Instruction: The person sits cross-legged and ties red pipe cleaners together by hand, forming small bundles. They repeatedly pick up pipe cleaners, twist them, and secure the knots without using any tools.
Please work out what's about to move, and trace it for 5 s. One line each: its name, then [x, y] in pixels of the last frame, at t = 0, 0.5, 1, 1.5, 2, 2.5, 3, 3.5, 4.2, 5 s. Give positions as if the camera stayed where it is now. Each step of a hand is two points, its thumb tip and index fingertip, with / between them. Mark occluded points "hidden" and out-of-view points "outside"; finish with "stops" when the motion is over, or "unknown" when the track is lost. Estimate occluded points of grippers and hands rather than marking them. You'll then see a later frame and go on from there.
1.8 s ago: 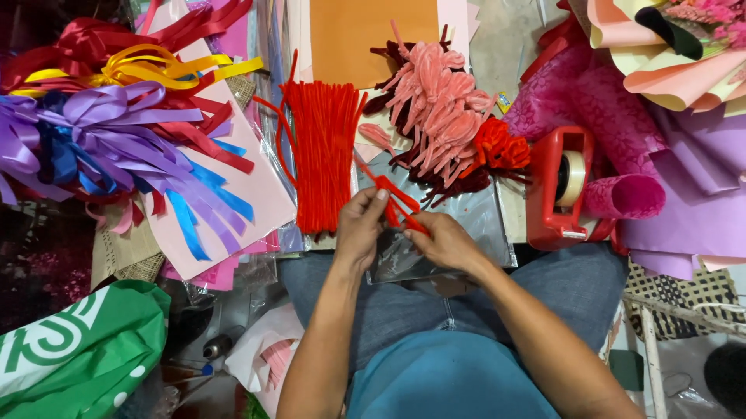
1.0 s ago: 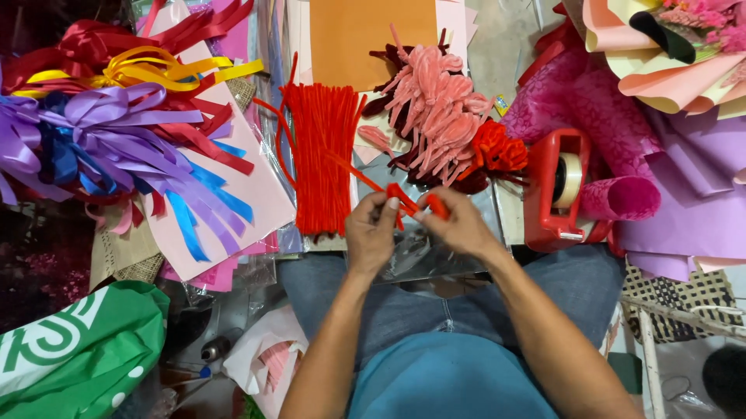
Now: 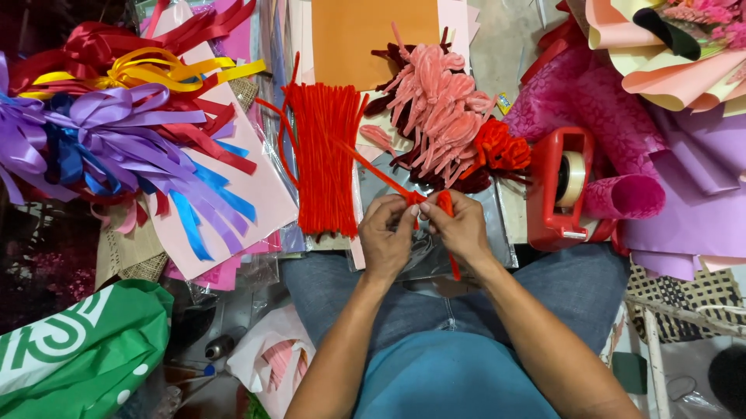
red pipe cleaner bundle with folded loops: [414, 199] [417, 207] [411, 211] [419, 204] [426, 197] [434, 223] [420, 195] [421, 197] [423, 198] [419, 206]
left hand: [415, 206]/[410, 202] [411, 213]/[418, 220] [412, 214]/[415, 223] [417, 202]/[421, 218] [420, 193]/[428, 208] [435, 220]/[431, 227] [425, 215]/[429, 212] [435, 225]/[430, 202] [394, 203]/[398, 200] [414, 212]/[419, 205]
right hand: [422, 205]/[424, 204] [423, 207]/[425, 207] [420, 218]/[421, 216] [430, 205]/[428, 204] [434, 201]/[435, 199] [452, 167]/[432, 173] [415, 204]/[410, 192] [425, 198]/[418, 185] [446, 204]/[438, 192] [426, 201]/[424, 196]

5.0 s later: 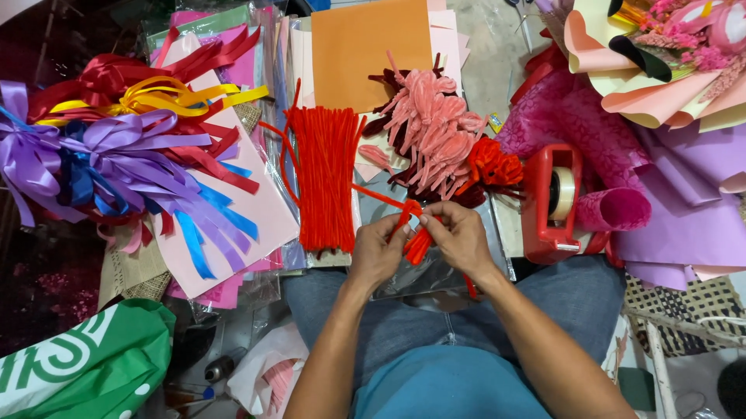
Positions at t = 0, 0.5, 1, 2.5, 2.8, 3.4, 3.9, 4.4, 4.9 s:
red pipe cleaner bundle with folded loops: [415, 222] [418, 228] [418, 236] [420, 238] [420, 239] [417, 240] [418, 239] [415, 234] [414, 232]
left hand: [411, 227]/[414, 221] [420, 231]/[413, 222] [408, 229]/[408, 241] [419, 233]/[414, 241] [420, 236]/[416, 240] [420, 234]/[420, 242] [420, 234]/[421, 234] [419, 228]/[420, 228] [422, 233]/[421, 227]
right hand: [422, 217]/[420, 212] [422, 226]/[415, 223] [424, 231]/[417, 232] [420, 232]/[417, 229] [422, 238]/[417, 235] [429, 240]/[420, 227] [431, 245]/[422, 227] [425, 241]/[424, 230] [425, 245]/[419, 235]

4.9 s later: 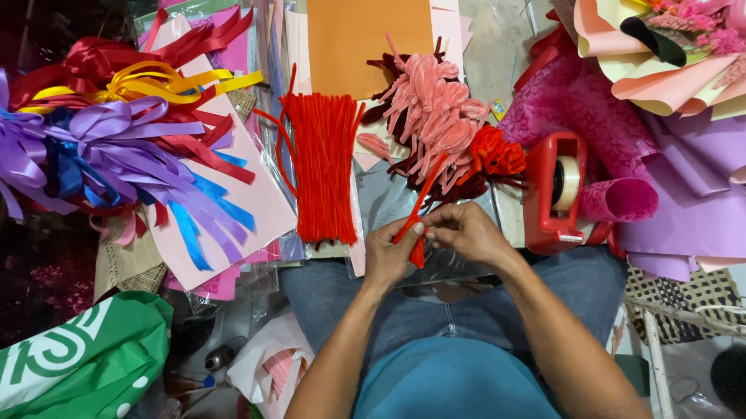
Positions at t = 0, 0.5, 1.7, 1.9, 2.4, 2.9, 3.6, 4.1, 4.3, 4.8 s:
red pipe cleaner bundle with folded loops: [415, 223] [412, 236] [435, 234] [440, 235] [445, 237] [444, 245] [429, 233] [429, 227] [433, 225] [435, 222]
left hand: [423, 224]/[422, 218] [415, 238]/[416, 235] [436, 241]/[439, 239] [441, 244]/[443, 241] [447, 250]/[449, 248] [436, 240]/[443, 248] [418, 235]/[427, 248] [424, 234]/[433, 243] stops
right hand: [426, 237]/[420, 226] [470, 196]/[476, 178] [458, 174]/[459, 179] [463, 171]/[465, 177] [453, 168]/[457, 172] [432, 188]/[430, 191] [427, 200]/[410, 213] [431, 196]/[416, 219] [435, 190]/[421, 195] [452, 184]/[428, 179]

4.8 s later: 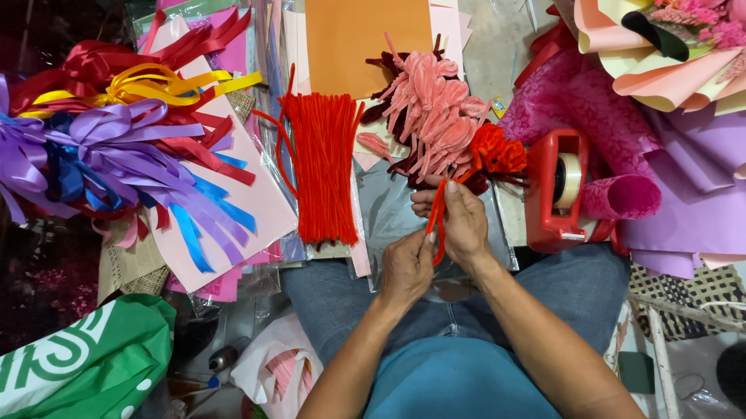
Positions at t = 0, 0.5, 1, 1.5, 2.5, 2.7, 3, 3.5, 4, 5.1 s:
red pipe cleaner bundle with folded loops: [436, 221] [434, 221] [443, 225] [444, 228] [419, 223] [416, 224] [419, 222] [421, 219] [422, 219] [430, 226]
left hand: [429, 234]/[438, 243] [427, 234]/[435, 239] [426, 244]/[433, 250] [431, 246]/[444, 246] [414, 229]/[418, 227] [416, 230]/[419, 227] [414, 231]/[418, 227] [417, 233]/[420, 230] [417, 233]/[421, 230] [418, 243]/[423, 238]
right hand: [452, 183]/[429, 178] [444, 188]/[420, 186] [469, 178]/[453, 186] [474, 159]/[458, 169] [419, 232]/[424, 221] [419, 228]/[426, 221] [420, 225]/[418, 213] [416, 212]/[418, 217] [418, 213]/[420, 217] [457, 183]/[432, 186]

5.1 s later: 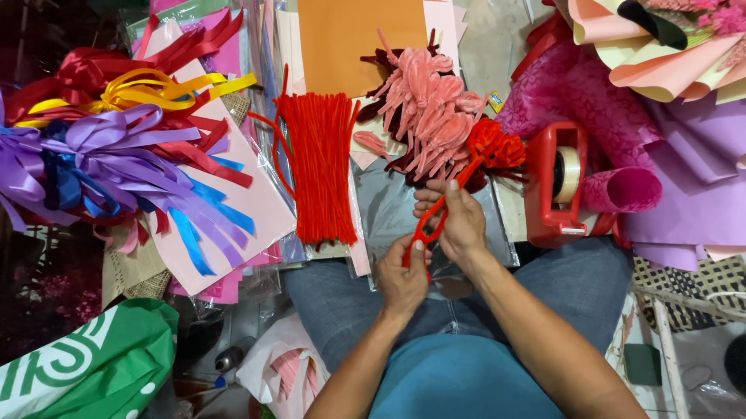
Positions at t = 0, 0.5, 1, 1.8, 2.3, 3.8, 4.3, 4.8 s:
red pipe cleaner bundle with folded loops: [429, 225] [445, 242] [437, 226] [412, 211] [417, 220] [416, 224] [412, 231] [426, 243]
left hand: [417, 243]/[422, 237] [442, 263]/[446, 263] [430, 244]/[436, 239] [408, 232]/[410, 228] [415, 239]/[420, 243] [412, 245]/[410, 251] [413, 243]/[417, 240] [416, 243]/[419, 244]
right hand: [455, 181]/[430, 185] [455, 167]/[436, 187] [456, 176]/[435, 190] [408, 214]/[403, 216] [412, 221]/[410, 225] [411, 230]/[424, 236] [416, 234]/[426, 236] [429, 234]/[441, 256]

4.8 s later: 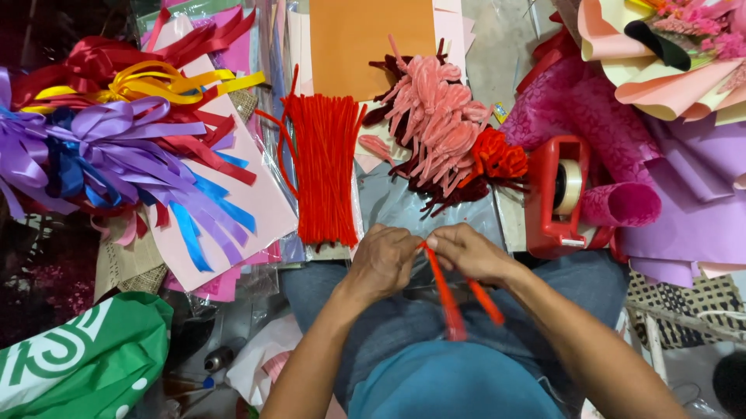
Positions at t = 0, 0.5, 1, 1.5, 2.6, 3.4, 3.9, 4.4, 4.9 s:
red pipe cleaner bundle with folded loops: [428, 249] [427, 238] [407, 236] [427, 239] [415, 235] [420, 230] [417, 231] [419, 232] [416, 226]
left hand: [418, 249]/[421, 250] [424, 255]/[421, 261] [409, 248]/[417, 252] [424, 256]/[433, 259] [414, 246]/[421, 247] [417, 249]/[413, 244] [412, 250]/[415, 254] [407, 246]/[412, 251] [415, 242]/[421, 262]
right hand: [431, 241]/[443, 263] [424, 235]/[434, 253] [477, 217]/[471, 201] [446, 180]/[426, 191] [508, 129]/[461, 142] [418, 228]/[413, 229] [418, 232]/[416, 234] [418, 240]/[416, 235] [416, 222]/[414, 221]

